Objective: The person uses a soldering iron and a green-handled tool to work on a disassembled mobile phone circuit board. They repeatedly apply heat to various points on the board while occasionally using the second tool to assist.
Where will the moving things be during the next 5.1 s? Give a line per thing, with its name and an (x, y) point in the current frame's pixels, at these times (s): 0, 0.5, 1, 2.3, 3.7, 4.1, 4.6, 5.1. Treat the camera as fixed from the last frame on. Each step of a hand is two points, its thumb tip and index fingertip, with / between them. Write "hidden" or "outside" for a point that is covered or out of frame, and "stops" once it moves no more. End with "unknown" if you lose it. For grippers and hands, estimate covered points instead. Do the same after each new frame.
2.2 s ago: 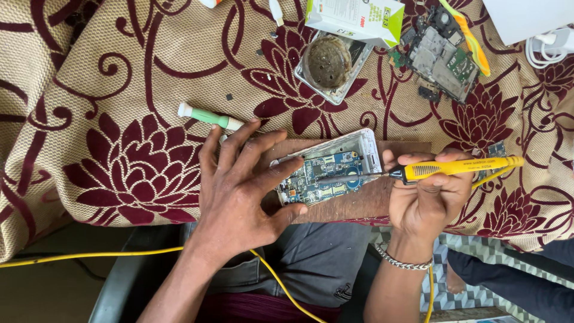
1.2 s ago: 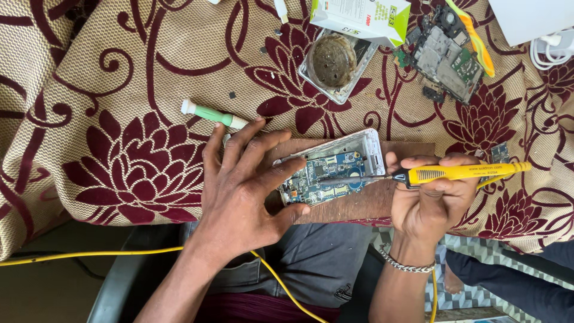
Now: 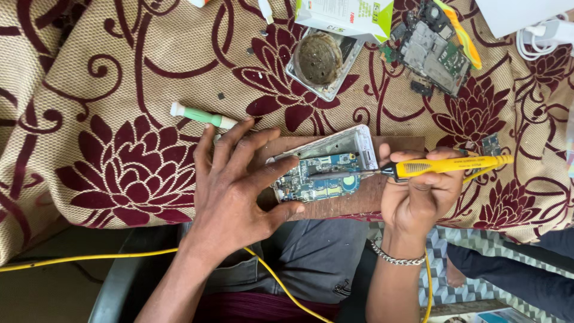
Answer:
yellow soldering iron: (422, 168) (424, 171) (422, 171) (432, 176) (434, 183) (422, 167) (420, 171) (419, 178)
right hand: (426, 179)/(433, 161) (431, 181)/(438, 163) (428, 180)/(433, 165) (431, 185)/(438, 170) (426, 190)/(442, 173) (440, 171)/(434, 158) (433, 178)/(430, 164) (430, 187)/(432, 168)

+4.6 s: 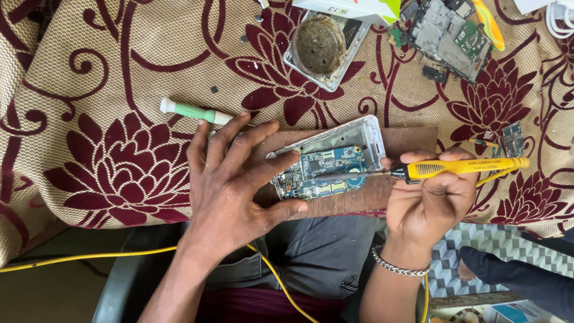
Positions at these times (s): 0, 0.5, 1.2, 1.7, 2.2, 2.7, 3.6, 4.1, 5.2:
yellow soldering iron: (432, 169) (431, 177) (470, 139) (463, 75) (459, 71) (469, 75) (472, 73) (482, 77) (450, 164)
round tin of soldering flux: (318, 45) (318, 45) (318, 45) (318, 45) (318, 45) (332, 45) (335, 54) (331, 54) (321, 55)
left hand: (307, 220)/(292, 163) (304, 222)/(289, 165) (310, 228)/(278, 166) (312, 228)/(283, 148) (326, 86)/outside (334, 85)/(313, 14) (336, 97)/(318, 24) (338, 102)/(316, 23) (253, 36)/outside
right hand: (447, 178)/(445, 161) (444, 189)/(447, 166) (481, 145)/(486, 132) (446, 76)/(467, 63) (449, 75)/(464, 64) (463, 78)/(481, 68) (472, 81)/(495, 67) (498, 83)/(502, 69) (479, 175)/(479, 139)

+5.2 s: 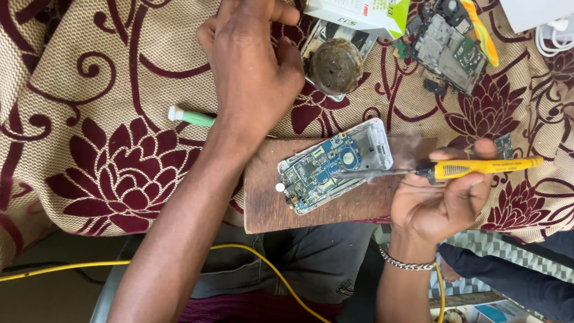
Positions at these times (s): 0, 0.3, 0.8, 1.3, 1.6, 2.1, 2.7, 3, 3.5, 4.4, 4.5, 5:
yellow soldering iron: (453, 169) (449, 167) (441, 161) (443, 162) (445, 164) (447, 165) (436, 161) (436, 162) (433, 165) (437, 168) stops
left hand: (270, 48)/outside (273, 44)/(288, 17) (275, 49)/(291, 29) (276, 45)/(290, 30) (277, 45)/(291, 31) (281, 43)/(292, 31) (286, 43)/(294, 33) (287, 43)/(294, 35) (282, 37)/(288, 31) (304, 210)/(292, 165) stops
right hand: (481, 179)/(479, 145) (479, 175)/(481, 138) (469, 170)/(471, 135) (471, 168)/(474, 133) (475, 169)/(477, 136) (471, 169)/(484, 131) (451, 170)/(468, 132) (453, 171)/(463, 139) (447, 174)/(454, 155) (448, 179)/(458, 157) stops

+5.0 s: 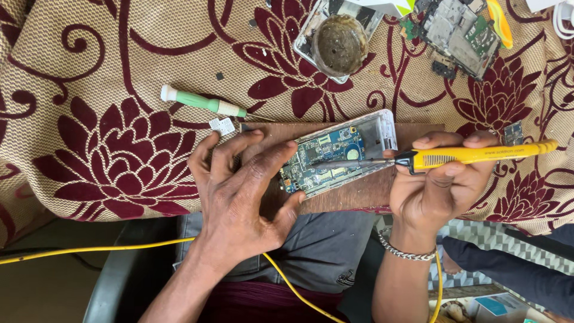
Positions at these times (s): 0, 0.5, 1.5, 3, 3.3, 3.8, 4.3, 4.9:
yellow soldering iron: (440, 158) (440, 160) (440, 161) (441, 162) (441, 162) (441, 174) (441, 181) (439, 159)
right hand: (456, 168)/(467, 146) (451, 170)/(466, 148) (455, 171)/(467, 150) (450, 171)/(471, 149) (455, 170)/(470, 149) (459, 177)/(484, 161) (467, 176)/(495, 165) (455, 157)/(460, 151)

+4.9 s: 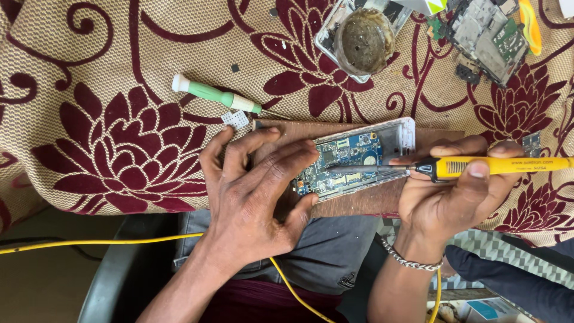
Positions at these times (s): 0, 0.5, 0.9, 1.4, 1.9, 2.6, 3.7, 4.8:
yellow soldering iron: (461, 167) (458, 168) (460, 170) (459, 196) (460, 163) (460, 165) (460, 167) (462, 170)
right hand: (479, 166)/(483, 159) (480, 165)/(491, 152) (483, 160)/(503, 158) (485, 206)/(519, 180) (482, 167)/(488, 157) (485, 166)/(489, 154) (485, 168)/(489, 155) (485, 168)/(492, 159)

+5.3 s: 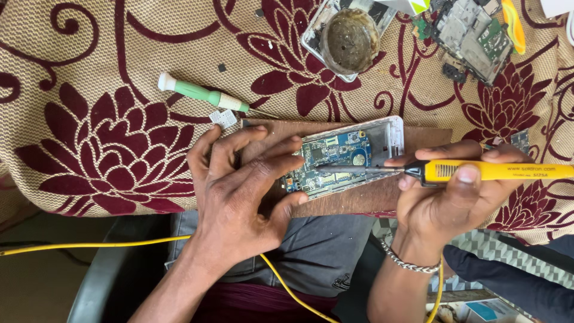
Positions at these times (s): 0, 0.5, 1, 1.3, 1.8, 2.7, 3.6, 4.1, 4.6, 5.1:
yellow soldering iron: (450, 171) (449, 184) (448, 191) (447, 192) (446, 182) stops
right hand: (472, 167)/(484, 157) (472, 173)/(492, 174) (469, 188)/(483, 186) (464, 184)/(475, 184) (474, 193)/(473, 176) (470, 193)/(465, 177) (468, 190)/(468, 172) (473, 192)/(464, 177) (473, 195)/(467, 177) (469, 191)/(468, 176)

